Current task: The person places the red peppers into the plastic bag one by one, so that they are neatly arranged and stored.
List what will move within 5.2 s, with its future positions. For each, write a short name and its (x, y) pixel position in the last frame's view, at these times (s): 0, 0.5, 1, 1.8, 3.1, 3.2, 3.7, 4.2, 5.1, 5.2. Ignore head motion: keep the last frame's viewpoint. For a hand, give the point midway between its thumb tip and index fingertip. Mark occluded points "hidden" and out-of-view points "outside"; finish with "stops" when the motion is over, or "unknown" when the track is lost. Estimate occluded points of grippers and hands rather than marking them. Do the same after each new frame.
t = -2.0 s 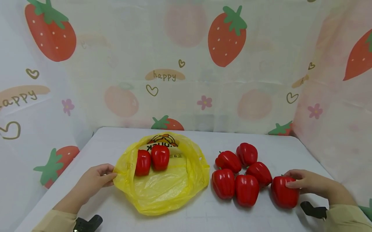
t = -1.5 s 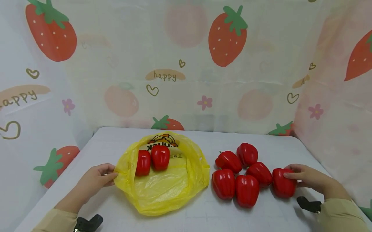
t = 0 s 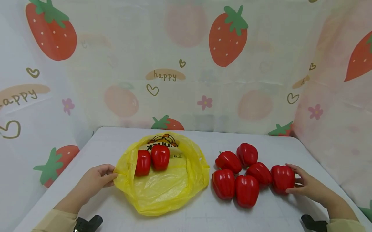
red bell pepper: (282, 179) (282, 178) (281, 178) (279, 155) (212, 138) (207, 139) (190, 142) (179, 146) (178, 150) (177, 150)
right hand: (276, 173) (275, 173) (275, 173) (273, 153) (211, 136) (206, 137) (190, 139) (179, 143) (178, 146) (178, 146)

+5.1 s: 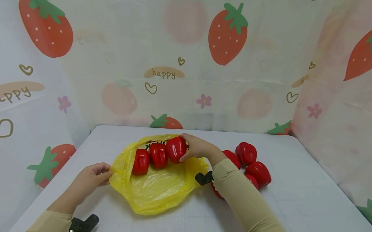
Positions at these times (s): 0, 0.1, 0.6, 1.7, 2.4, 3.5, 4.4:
right hand: (177, 146) (177, 146) (175, 149) (176, 148) (182, 147) (221, 139) (249, 151)

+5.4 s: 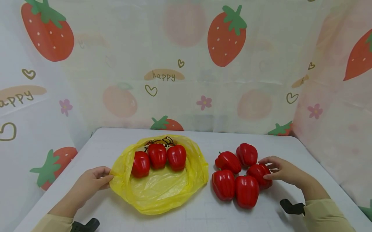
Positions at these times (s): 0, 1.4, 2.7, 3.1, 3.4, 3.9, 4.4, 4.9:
red bell pepper: (259, 176) (260, 176) (262, 156) (244, 148) (227, 145) (196, 149) (171, 154) (151, 160)
right hand: (253, 166) (254, 170) (255, 153) (239, 146) (223, 143) (194, 146) (171, 151) (154, 156)

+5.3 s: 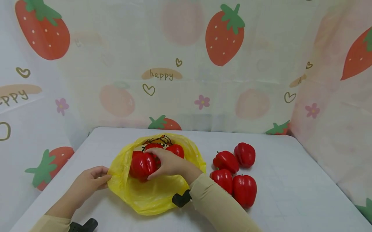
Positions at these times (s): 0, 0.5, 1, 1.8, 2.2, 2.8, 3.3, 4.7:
red bell pepper: (144, 166) (142, 173) (141, 179) (139, 184) stops
right hand: (147, 162) (145, 169) (144, 173) (141, 179) (142, 177) (149, 173) (166, 163) (223, 157)

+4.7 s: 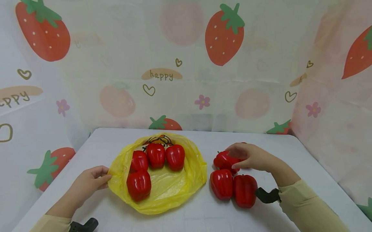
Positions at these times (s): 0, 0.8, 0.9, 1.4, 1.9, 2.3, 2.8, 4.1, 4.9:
red bell pepper: (245, 191) (245, 191) (244, 190) (247, 188) (248, 184) (248, 183) (247, 183) (249, 165) (217, 154)
right hand: (223, 157) (238, 175) (239, 176) (241, 175) (243, 171) (243, 174) (243, 175) (245, 162) (217, 150)

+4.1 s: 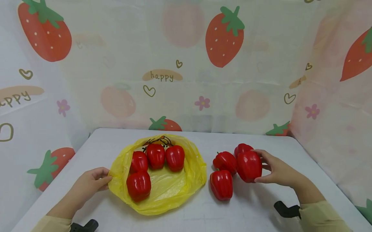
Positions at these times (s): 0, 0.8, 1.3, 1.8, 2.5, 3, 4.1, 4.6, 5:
red bell pepper: (249, 166) (218, 154) (199, 149) (182, 150) (162, 160) (158, 167) (159, 177) stops
right hand: (245, 163) (216, 151) (198, 145) (182, 146) (163, 154) (159, 161) (161, 170) (161, 169) (165, 163)

